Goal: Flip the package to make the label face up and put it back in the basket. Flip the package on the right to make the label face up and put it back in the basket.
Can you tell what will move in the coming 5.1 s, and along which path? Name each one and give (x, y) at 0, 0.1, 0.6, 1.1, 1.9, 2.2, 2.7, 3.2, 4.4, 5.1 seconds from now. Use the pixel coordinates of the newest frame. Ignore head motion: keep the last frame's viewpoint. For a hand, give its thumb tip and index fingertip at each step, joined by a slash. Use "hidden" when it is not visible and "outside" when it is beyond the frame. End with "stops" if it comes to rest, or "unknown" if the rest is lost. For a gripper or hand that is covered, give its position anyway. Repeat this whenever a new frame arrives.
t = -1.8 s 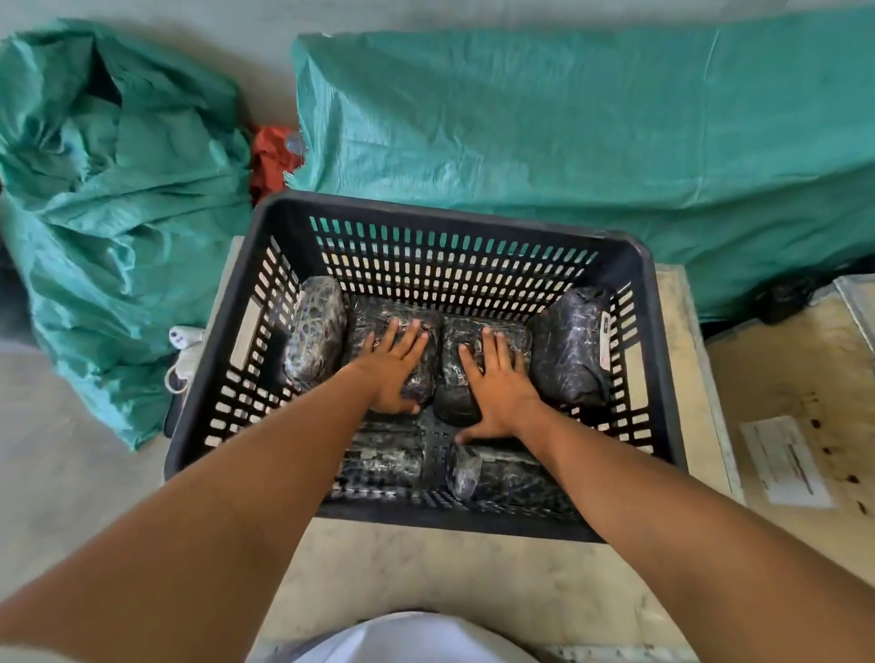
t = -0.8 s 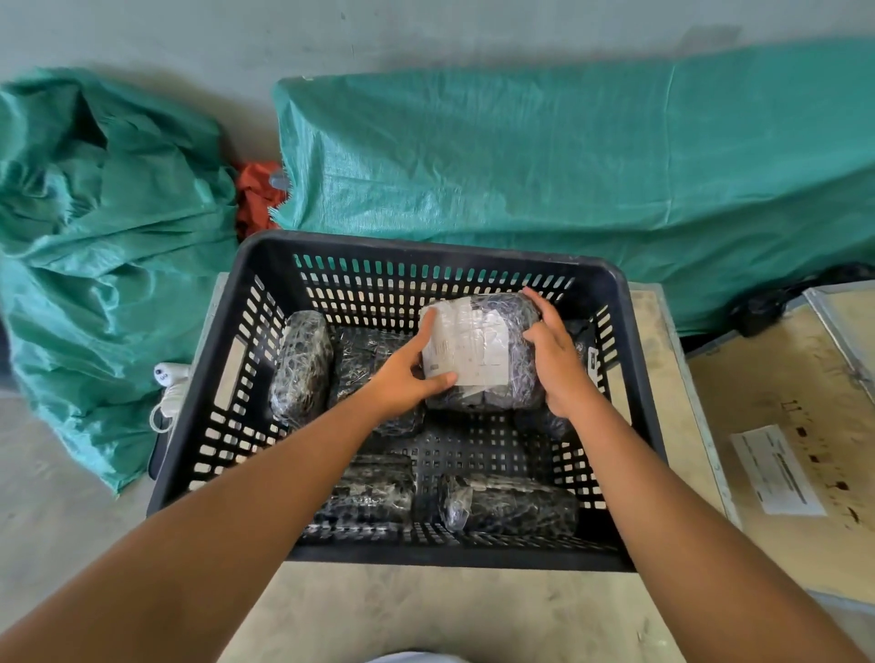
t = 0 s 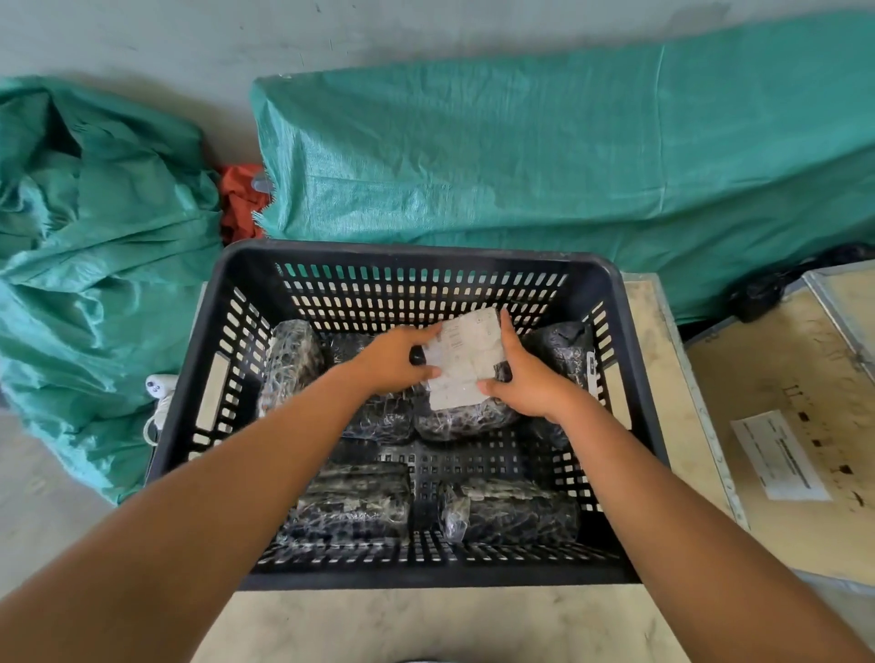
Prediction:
black package with red-printed label: (562, 366) (562, 366) (562, 366) (562, 366) (562, 366) (546, 371) (544, 368) (603, 320) (480, 379) (469, 379)
left hand: (437, 374)/(440, 321) (442, 390)/(433, 333) (458, 420)/(442, 357) (455, 424)/(446, 360) (467, 428)/(466, 366) (463, 428)/(466, 368) (490, 428)/(489, 350) (562, 408)/(563, 312) (478, 388)/(445, 308) (459, 390)/(443, 320)
right hand: (478, 388)/(505, 308) (484, 383)/(512, 312) (490, 401)/(514, 340) (479, 409)/(491, 364) (537, 391)/(579, 336) (513, 397)/(552, 331) (535, 379)/(547, 323) (623, 296)/(635, 247) (504, 397)/(513, 326) (482, 396)/(497, 331)

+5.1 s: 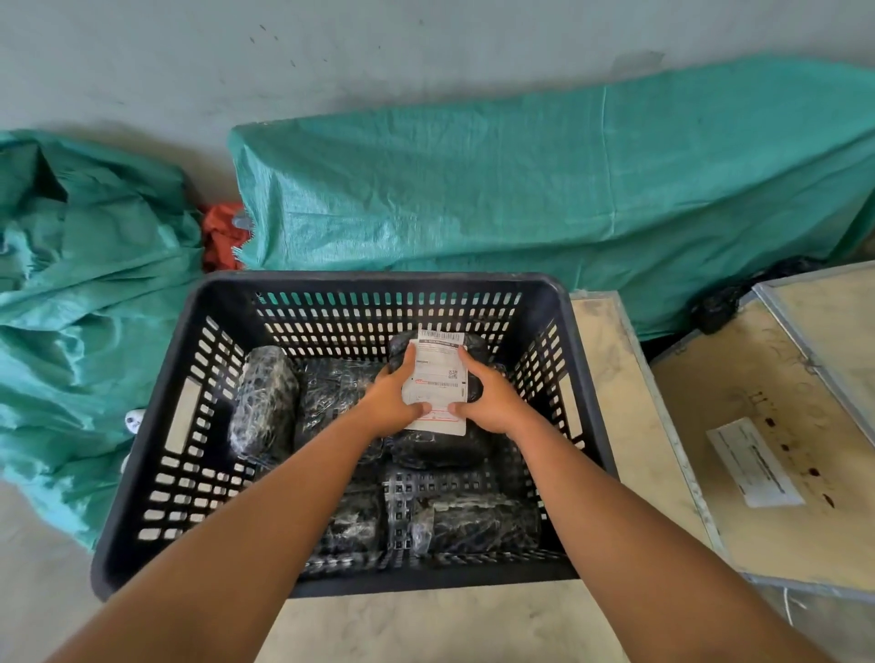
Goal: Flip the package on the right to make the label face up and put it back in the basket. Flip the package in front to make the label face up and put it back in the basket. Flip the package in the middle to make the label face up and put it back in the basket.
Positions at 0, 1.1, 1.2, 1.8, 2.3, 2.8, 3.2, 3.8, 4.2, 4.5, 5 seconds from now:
black package with red-printed label: (439, 396) (437, 454) stops
black bubble-wrapped package: (476, 526) (475, 502) (470, 497) (459, 409) (467, 376) (443, 374) stops
left hand: (428, 407)/(410, 340) (433, 535)/(468, 465) (429, 513)/(466, 457) (395, 378)/(417, 316) (423, 420)/(406, 296) (408, 409)/(401, 319) (420, 412)/(413, 329) (422, 414)/(407, 334) (275, 351)/(274, 297) (223, 404)/(213, 338) (209, 393)/(187, 323)
right hand: (450, 411)/(463, 349) (502, 501)/(491, 463) (502, 484)/(491, 457) (488, 448)/(486, 387) (500, 393)/(504, 322) (455, 378)/(458, 320) (455, 393)/(457, 332) (457, 394)/(460, 336) (388, 371)/(392, 336) (306, 449)/(314, 395) (331, 452)/(318, 391)

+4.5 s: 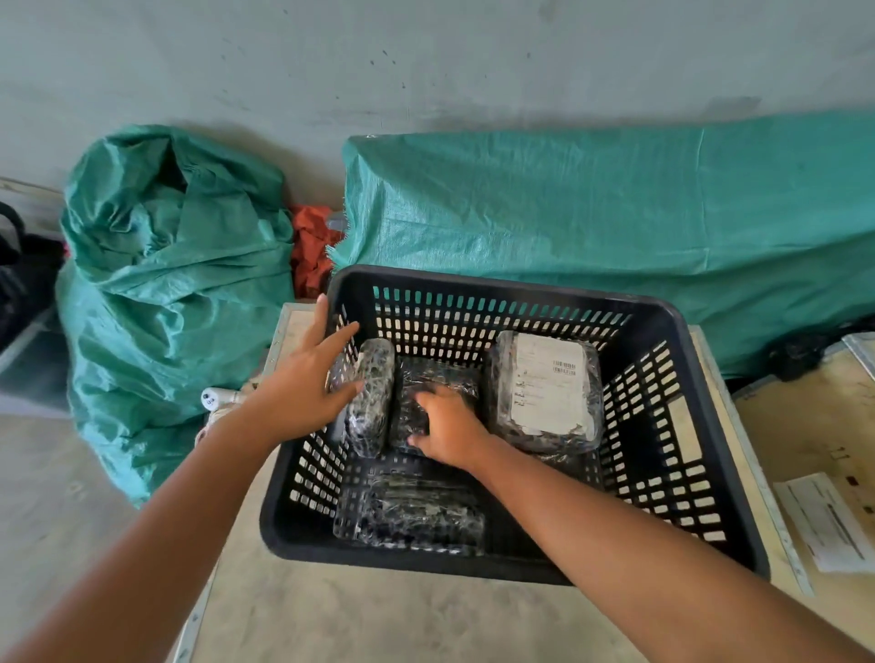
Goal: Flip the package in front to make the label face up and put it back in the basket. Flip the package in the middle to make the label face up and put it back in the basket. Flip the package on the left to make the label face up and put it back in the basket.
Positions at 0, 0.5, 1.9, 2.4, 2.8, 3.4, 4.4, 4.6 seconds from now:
black plastic-wrapped package: (435, 403) (435, 397) (431, 401) (440, 402) (438, 396) (442, 395) (431, 438) (431, 438)
left hand: (361, 385)/(355, 323) (349, 373)/(337, 307) (412, 384)/(406, 353) (434, 430)/(409, 375) (428, 430)/(408, 375) (421, 425)/(417, 362) (339, 381)/(338, 326) (341, 376)/(337, 322)
right hand: (409, 440)/(416, 390) (424, 447)/(415, 387) (439, 366)/(433, 346) (466, 384)/(458, 379) (469, 428)/(464, 375) (444, 426)/(455, 382) (337, 429)/(356, 369) (340, 426)/(367, 369)

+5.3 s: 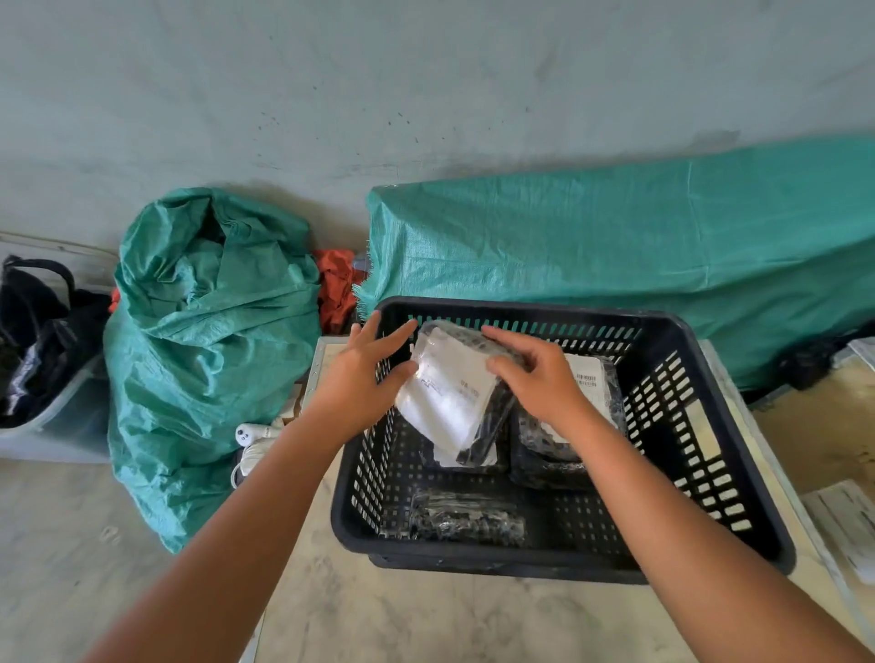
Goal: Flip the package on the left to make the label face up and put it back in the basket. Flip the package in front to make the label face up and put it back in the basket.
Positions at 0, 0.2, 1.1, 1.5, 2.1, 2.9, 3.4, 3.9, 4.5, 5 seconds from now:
black bubble-wrapped package: (458, 390) (493, 371) (486, 366) (477, 383) (482, 391) (517, 391) stops
black bubble-wrapped package: (466, 519) (466, 519) (466, 519) (466, 519) (466, 519) (466, 519) (475, 519) (476, 464) (483, 414) (503, 351)
left hand: (414, 363)/(414, 316) (460, 376)/(464, 307) (456, 371)/(452, 320) (446, 397)/(442, 354) (446, 412)/(452, 365) (467, 473)/(470, 437) (452, 542)/(470, 500) (450, 474)/(478, 431) (453, 377)/(468, 336) (474, 415)/(456, 304)
right hand: (487, 362)/(479, 328) (532, 324)/(519, 301) (490, 400)/(499, 335) (461, 417)/(484, 351) (472, 424)/(495, 372) (510, 487)/(497, 460) (509, 526)/(484, 511) (510, 462)/(492, 432) (534, 434)/(517, 381) (544, 363)/(542, 309)

